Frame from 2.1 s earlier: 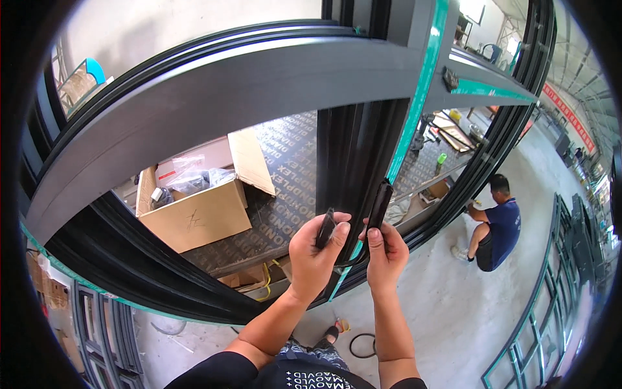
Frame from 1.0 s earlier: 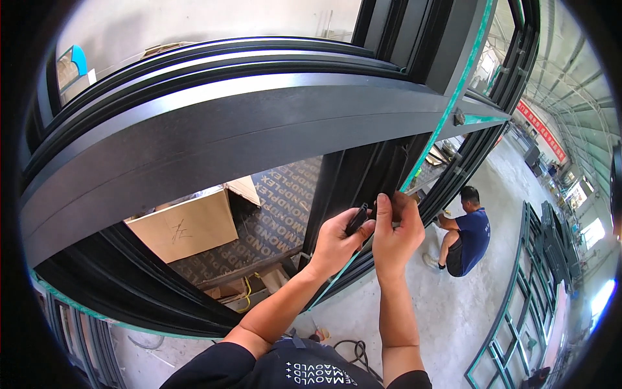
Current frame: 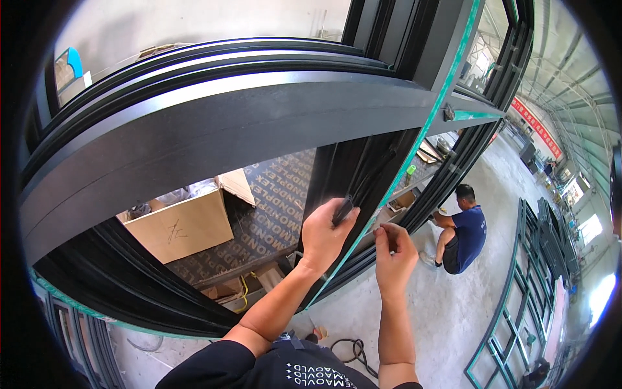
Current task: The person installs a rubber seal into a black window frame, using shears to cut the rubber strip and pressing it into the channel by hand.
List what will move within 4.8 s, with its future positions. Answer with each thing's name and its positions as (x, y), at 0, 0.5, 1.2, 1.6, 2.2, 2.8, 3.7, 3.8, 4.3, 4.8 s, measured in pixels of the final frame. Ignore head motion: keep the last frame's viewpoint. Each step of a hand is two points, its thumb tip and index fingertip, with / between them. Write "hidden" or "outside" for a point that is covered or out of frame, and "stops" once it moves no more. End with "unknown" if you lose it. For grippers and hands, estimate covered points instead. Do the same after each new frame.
black rubber seal strip: (352, 202) (362, 216) (369, 262) (452, 318) (374, 321) (366, 310) (338, 328) (332, 341) (314, 346) (331, 339)
shears with yellow and orange handles: (320, 332) (320, 332) (320, 332) (320, 332) (320, 332) (320, 332) (320, 332) (320, 332) (319, 330) (338, 338)
left hand: (355, 210)/(345, 208) (361, 223)/(355, 218) (351, 245)/(356, 236) (365, 310)/(366, 304) (384, 355)/(390, 352) (338, 290)/(341, 280) (344, 309)/(345, 313) (330, 327)/(331, 333) (298, 342)/(294, 349) (323, 340)/(320, 344)
right hand: (382, 230)/(385, 227) (351, 249)/(357, 239) (379, 251)/(383, 246) (593, 302)/(593, 294) (408, 322)/(405, 316) (374, 290)/(365, 286) (326, 333)/(317, 335) (324, 347)/(319, 350) (326, 338)/(325, 338) (339, 344)/(341, 344)

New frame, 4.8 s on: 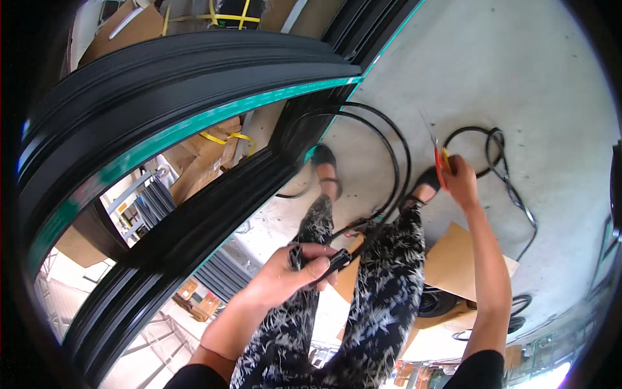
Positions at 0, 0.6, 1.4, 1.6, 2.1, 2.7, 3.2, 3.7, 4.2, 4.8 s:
shears with yellow and orange handles: (438, 154) hidden hidden hidden hidden hidden hidden (528, 342) (481, 230) (471, 200)

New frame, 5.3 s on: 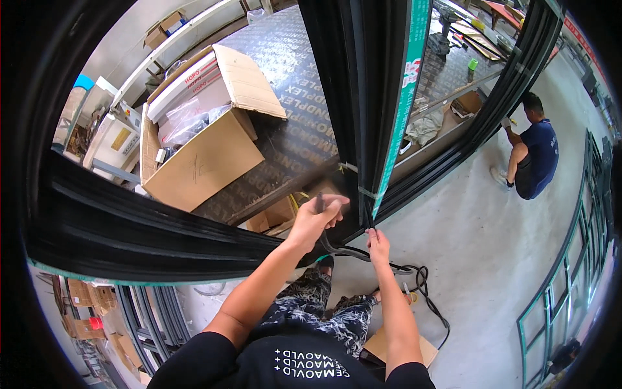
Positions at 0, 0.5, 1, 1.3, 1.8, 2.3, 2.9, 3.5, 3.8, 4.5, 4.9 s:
black rubber seal strip: (358, 251) (363, 209) (367, 202) (365, 201) (367, 201) (373, 179) (393, 81) (376, 66) (382, 69) stops
left hand: (339, 203)/(346, 203) (364, 190)/(361, 186) (369, 189)/(360, 191) (365, 187)/(358, 184) (365, 195)/(360, 184) (372, 170)/(364, 158) (398, 107)/(393, 82) (380, 87)/(378, 84) (381, 90)/(373, 84) (381, 97)/(375, 86) (382, 96)/(375, 87)
right hand: (371, 228)/(366, 232) (367, 200)/(362, 198) (363, 199)/(368, 203) (361, 196)/(371, 205) (361, 198)/(371, 205) (383, 192)/(397, 178) (403, 1)/outside outside outside stops

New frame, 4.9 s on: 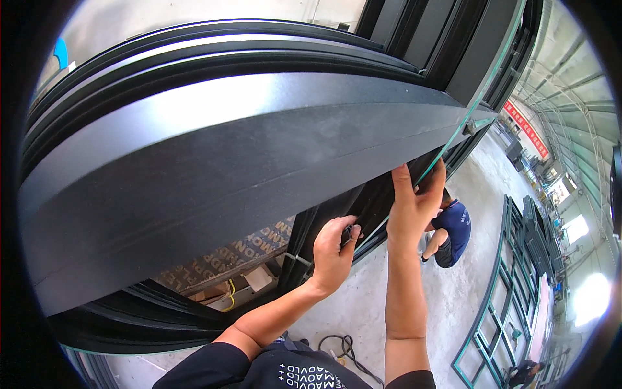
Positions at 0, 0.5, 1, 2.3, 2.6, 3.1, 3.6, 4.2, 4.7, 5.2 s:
black rubber seal strip: (367, 220) (370, 222) (369, 222) (373, 207) (374, 205) (377, 205) (359, 234) (352, 230) (344, 233) (344, 233)
left hand: (355, 228)/(352, 220) (358, 229)/(354, 222) (358, 228)/(354, 222) (363, 208)/(359, 201) (363, 205)/(360, 199) (366, 202)/(361, 194) (348, 237)/(341, 233) stops
right hand: (400, 161)/(424, 148) (405, 163)/(426, 149) (404, 159)/(424, 148) (401, 160)/(431, 146) (409, 150)/(427, 141) (417, 142)/(423, 139) (394, 164)/(421, 153) (380, 187)/(414, 171) (402, 187)/(448, 168) (391, 103)/(445, 68)

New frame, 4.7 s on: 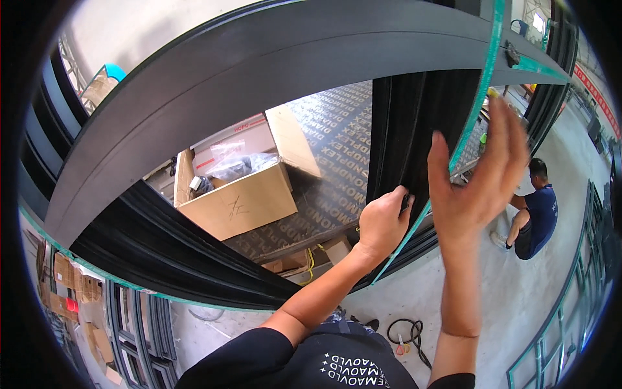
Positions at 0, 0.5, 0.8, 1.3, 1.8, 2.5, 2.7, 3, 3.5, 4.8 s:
black rubber seal strip: (408, 196) (408, 197) (408, 196) (406, 209) (399, 221) (400, 221) (400, 220) (402, 218) (397, 226) (392, 236)
left hand: (410, 199)/(403, 198) (412, 198)/(405, 196) (412, 198)/(405, 196) (409, 213)/(402, 208) (401, 226)/(395, 222) (400, 225)/(396, 221) (398, 225)/(395, 222) (398, 225)/(394, 222) (391, 236)/(392, 230) (392, 238)/(385, 238)
right hand: (449, 131)/(489, 99) (389, 31)/outside (366, 36)/outside (453, 155)/(500, 129) (416, 184)/(459, 158) (420, 182)/(454, 167) (424, 176)/(455, 160) (431, 166)/(457, 152) (424, 185)/(452, 165) (406, 220)/(431, 195)

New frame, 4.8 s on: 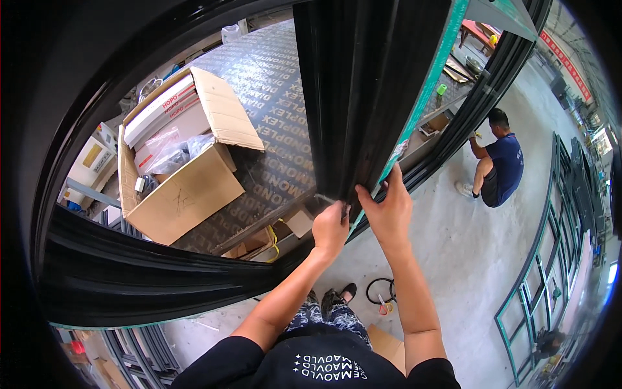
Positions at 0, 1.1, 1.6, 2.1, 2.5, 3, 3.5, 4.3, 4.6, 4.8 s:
black rubber seal strip: (348, 209) (343, 219) (342, 220) (338, 222) (337, 223) (337, 225) (334, 228) stops
left hand: (349, 209)/(342, 209) (344, 221)/(341, 222) (341, 223)/(337, 222) (340, 220)/(342, 221) (340, 223)/(341, 221) (340, 224)/(341, 220) (336, 228)/(340, 222) (343, 226)/(341, 230) (340, 224)/(339, 226) (339, 223)/(337, 226)
right hand: (361, 191)/(388, 159) (354, 206)/(375, 184) (351, 212)/(372, 192) (349, 217)/(368, 198) (349, 220)/(366, 201) (349, 217)/(369, 196) (351, 222)/(371, 201) (341, 231)/(364, 216) stops

